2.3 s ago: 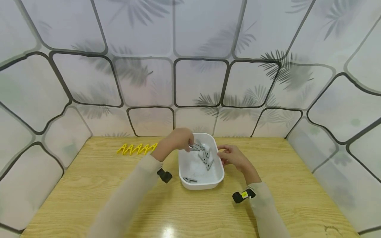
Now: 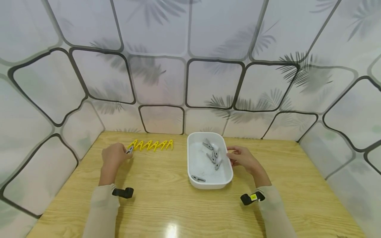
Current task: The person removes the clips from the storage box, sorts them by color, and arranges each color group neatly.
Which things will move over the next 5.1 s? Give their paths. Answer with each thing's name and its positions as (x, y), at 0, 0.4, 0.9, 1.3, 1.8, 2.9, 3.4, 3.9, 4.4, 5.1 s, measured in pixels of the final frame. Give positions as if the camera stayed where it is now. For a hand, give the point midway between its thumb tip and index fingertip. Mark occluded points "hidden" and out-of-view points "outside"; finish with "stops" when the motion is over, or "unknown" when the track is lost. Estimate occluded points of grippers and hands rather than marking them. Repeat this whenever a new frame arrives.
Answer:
left hand: (128, 156) (127, 159) (128, 160) (128, 160) (128, 159) (129, 150) (157, 135) (200, 139) (201, 162) (202, 178)

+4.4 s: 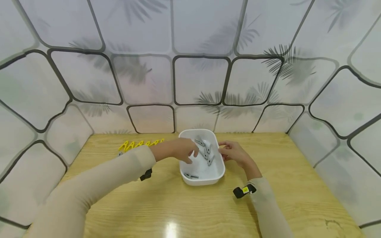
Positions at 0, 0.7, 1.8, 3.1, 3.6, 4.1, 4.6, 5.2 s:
gray clothespin: (191, 176) (191, 176) (191, 173) (194, 170) (192, 154) (167, 137) (133, 133) (124, 146)
left hand: (193, 160) (194, 175) (196, 172) (193, 171) (192, 155) (167, 139) (133, 134) (124, 148)

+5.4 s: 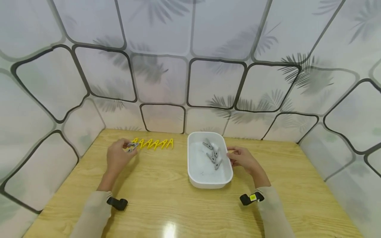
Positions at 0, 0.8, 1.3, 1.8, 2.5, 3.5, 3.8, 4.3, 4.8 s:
gray clothespin: (133, 146) (134, 152) (135, 153) stops
left hand: (134, 147) (135, 153) (134, 155) (134, 157) (135, 159) (139, 151) (153, 145) (193, 140) (212, 148)

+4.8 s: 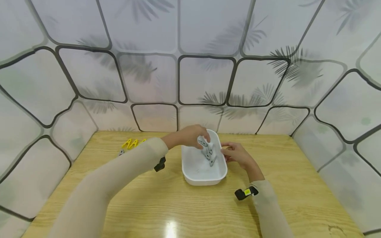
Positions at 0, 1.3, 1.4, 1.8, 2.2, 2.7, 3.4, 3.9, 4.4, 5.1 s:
gray clothespin: (207, 155) (206, 156) (206, 156) (204, 156) (199, 156) (199, 152) (189, 141) (158, 131) (139, 135) (137, 150)
left hand: (205, 146) (202, 152) (201, 152) (197, 153) (193, 152) (193, 148) (185, 143) (155, 134) (139, 140) (138, 156)

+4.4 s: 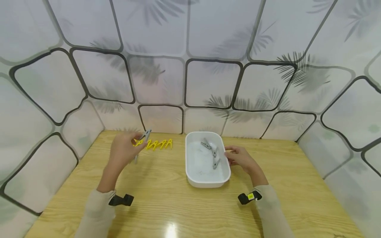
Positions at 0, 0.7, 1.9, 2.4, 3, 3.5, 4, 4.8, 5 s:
gray clothespin: (146, 136) (143, 150) (143, 154) stops
left hand: (145, 140) (143, 156) (143, 158) (143, 157) (143, 155) (152, 151) (193, 139) (216, 159) (216, 159)

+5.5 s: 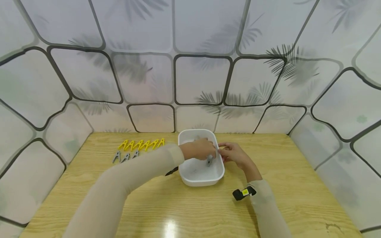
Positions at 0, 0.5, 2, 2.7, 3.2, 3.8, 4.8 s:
gray clothespin: (209, 161) (206, 160) (202, 162) (200, 155) (184, 143) (156, 137) (145, 145)
left hand: (210, 158) (206, 158) (198, 159) (194, 153) (180, 145) (154, 140) (145, 148)

